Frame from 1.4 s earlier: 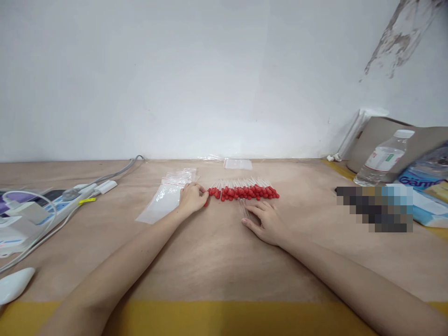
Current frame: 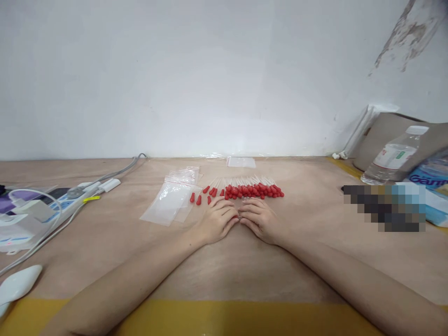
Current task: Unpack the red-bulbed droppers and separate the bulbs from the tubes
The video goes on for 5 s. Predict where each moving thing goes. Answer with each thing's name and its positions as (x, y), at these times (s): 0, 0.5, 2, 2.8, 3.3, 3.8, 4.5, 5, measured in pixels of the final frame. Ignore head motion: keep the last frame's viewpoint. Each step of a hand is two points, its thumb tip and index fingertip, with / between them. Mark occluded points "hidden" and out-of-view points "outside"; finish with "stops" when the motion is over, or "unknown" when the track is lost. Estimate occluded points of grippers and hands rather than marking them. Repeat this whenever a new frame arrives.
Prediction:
red dropper bulb: (206, 189) (206, 189) (207, 189) (206, 179) (232, 219) stops
clear dropper tube: hidden hidden hidden (215, 174) (242, 223) stops
left hand: (237, 218)/(238, 218) (237, 221)/(235, 223) (207, 183)/(202, 191) (204, 180)/(203, 173) (231, 218)/(226, 208) (231, 217)/(226, 207) (238, 222)/(243, 215) (237, 222)/(244, 215)
right hand: (243, 221)/(237, 219) (246, 224)/(237, 222) (251, 214)/(251, 205) (253, 213)/(254, 197) (251, 218)/(248, 204) (246, 222)/(243, 222) (244, 223)/(241, 217) (243, 225)/(243, 226)

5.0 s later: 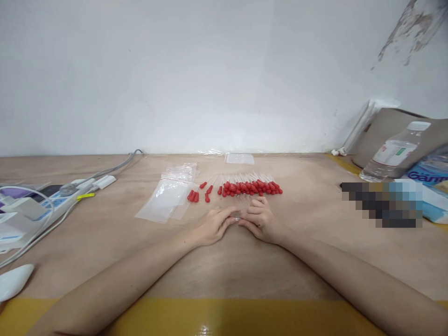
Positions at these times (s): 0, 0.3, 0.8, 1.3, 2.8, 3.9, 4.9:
red dropper bulb: (231, 218) (230, 220) (233, 221) (231, 218) (195, 194) hidden hidden
clear dropper tube: (238, 219) (238, 221) (238, 219) (239, 218) (257, 212) hidden hidden
red dropper bulb: (203, 185) (203, 185) (203, 185) (203, 185) (203, 185) (202, 179) (219, 206)
left hand: (234, 219)/(242, 212) (231, 219)/(238, 215) (233, 221)/(240, 214) (232, 220)/(230, 220) (202, 194)/(202, 190) (203, 183)/(202, 181) (216, 208)/(223, 203)
right hand: (240, 222)/(241, 223) (243, 223)/(239, 221) (243, 221)/(237, 214) (250, 218)/(239, 215) (258, 218)/(267, 217) (253, 206)/(256, 206) (242, 218)/(238, 203)

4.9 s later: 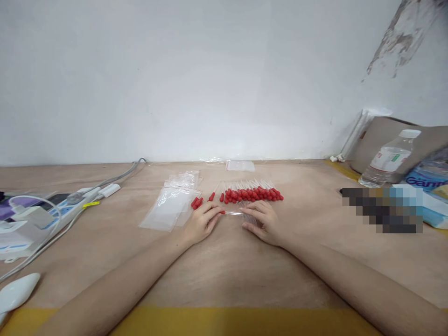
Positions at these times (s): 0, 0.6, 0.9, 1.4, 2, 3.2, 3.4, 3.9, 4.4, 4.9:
red dropper bulb: (222, 213) (232, 217) (234, 221) (232, 223) (234, 223) (192, 192) hidden hidden hidden hidden
clear dropper tube: (234, 214) (240, 218) (239, 222) (238, 223) (241, 223) (257, 211) hidden hidden hidden hidden
red dropper bulb: (211, 197) (211, 197) (211, 197) (211, 197) (211, 197) (211, 197) (211, 197) (208, 186) (227, 220) (232, 220)
clear dropper tube: hidden hidden hidden hidden hidden hidden hidden (213, 178) (239, 221) (240, 221)
left hand: (219, 215)/(226, 210) (234, 219)/(237, 214) (235, 222)/(236, 219) (235, 221)/(231, 226) (236, 225)/(237, 222) (197, 191)/(195, 191) (209, 191)/(205, 191) (210, 185)/(205, 187) (229, 221)/(226, 220) (234, 223)/(235, 219)
right hand: (245, 225)/(240, 210) (243, 221)/(238, 216) (241, 224)/(238, 221) (245, 223)/(240, 222) (246, 225)/(244, 227) (261, 213)/(258, 211) (258, 215)/(254, 211) (255, 214)/(252, 206) (249, 228)/(242, 216) (245, 224)/(239, 221)

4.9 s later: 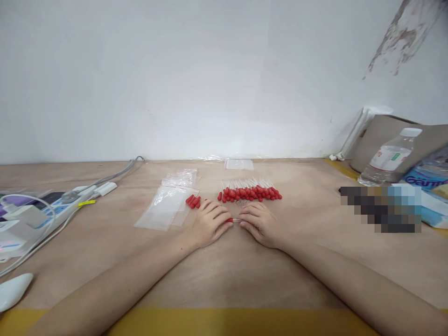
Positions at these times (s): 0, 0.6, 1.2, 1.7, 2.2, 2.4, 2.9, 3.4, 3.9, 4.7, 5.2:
red dropper bulb: (229, 220) (231, 220) (229, 224) (233, 223) (232, 226) (209, 213) (195, 193) hidden hidden hidden hidden
clear dropper tube: (237, 220) (237, 221) (236, 225) (240, 223) (239, 226) (256, 214) (259, 207) hidden hidden hidden hidden
red dropper bulb: (220, 196) (220, 196) (220, 196) (220, 196) (220, 196) (220, 196) (220, 196) (220, 196) (222, 195) (226, 216) (231, 217)
left hand: (231, 223)/(232, 219) (232, 221)/(232, 222) (231, 222)/(227, 230) (232, 224)/(232, 226) (231, 226)/(233, 228) (215, 217)/(217, 219) (195, 194)/(201, 189) (206, 196)/(207, 196) (227, 190)/(221, 193) (223, 218)/(224, 216) (235, 222)/(236, 213)
right hand: (243, 224)/(236, 221) (240, 223)/(237, 225) (241, 227)/(238, 228) (245, 223)/(241, 222) (247, 229)/(240, 226) (258, 218)/(250, 215) (265, 213)/(260, 209) (250, 217)/(251, 213) (254, 211)/(254, 209) (245, 226)/(241, 211) (240, 221)/(234, 216)

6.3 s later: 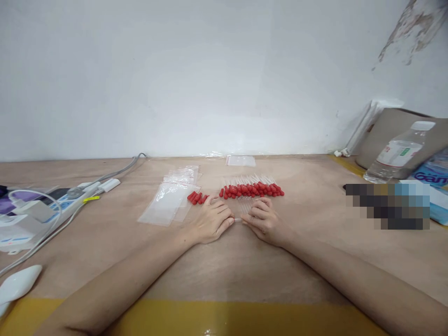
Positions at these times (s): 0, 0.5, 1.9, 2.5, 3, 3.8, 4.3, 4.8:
red dropper bulb: (232, 219) (203, 200) hidden hidden hidden hidden hidden hidden
clear dropper tube: (239, 220) (260, 200) hidden hidden hidden hidden hidden hidden
red dropper bulb: (222, 192) (222, 192) (227, 189) (225, 205) (231, 214) (233, 222) (226, 218) (184, 185)
clear dropper tube: hidden hidden hidden (239, 203) (244, 215) (240, 221) (251, 220) (262, 204)
left hand: (232, 218)/(232, 221) (206, 202)/(207, 206) (235, 187)/(230, 190) (222, 208)/(222, 205) (235, 222)/(236, 210) (235, 220)/(234, 224) (227, 219)/(226, 225) (190, 185)/(189, 181)
right hand: (247, 221)/(241, 221) (264, 205)/(258, 204) (265, 207)/(260, 204) (256, 209)/(251, 198) (246, 217)/(241, 213) (243, 224)/(241, 224) (255, 220)/(246, 220) (269, 208)/(265, 204)

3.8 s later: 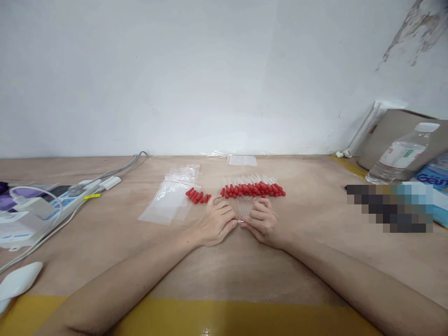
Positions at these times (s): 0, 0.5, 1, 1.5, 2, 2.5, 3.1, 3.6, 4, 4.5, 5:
red dropper bulb: (235, 221) (228, 218) (185, 184) (184, 187) (190, 192) (190, 192) (190, 192) (190, 192) (190, 192) (190, 192) hidden
clear dropper tube: (242, 221) (252, 220) (263, 204) hidden hidden hidden hidden hidden hidden hidden hidden
red dropper bulb: (223, 191) (223, 191) (223, 191) (223, 191) (224, 191) (207, 189) (230, 213) (237, 217) (235, 220) (215, 201) (185, 187)
clear dropper tube: hidden hidden hidden hidden hidden (215, 180) (242, 212) (243, 218) (242, 219) (263, 195) (265, 203)
left hand: (236, 220)/(235, 224) (229, 218)/(227, 225) (192, 184)/(191, 180) (192, 182)/(191, 183) (225, 193)/(220, 195) (207, 190)/(205, 192) (225, 215)/(224, 214) (238, 219)/(239, 216) (236, 220)/(236, 221) (215, 202)/(216, 205) (191, 184)/(191, 184)
right hand: (244, 224)/(243, 223) (257, 219)/(248, 220) (271, 208)/(266, 204) (259, 210)/(258, 207) (260, 208)/(260, 204) (262, 205)/(262, 201) (248, 218)/(243, 206) (244, 219)/(239, 217) (249, 219)/(242, 219) (273, 201)/(266, 194) (271, 207)/(266, 204)

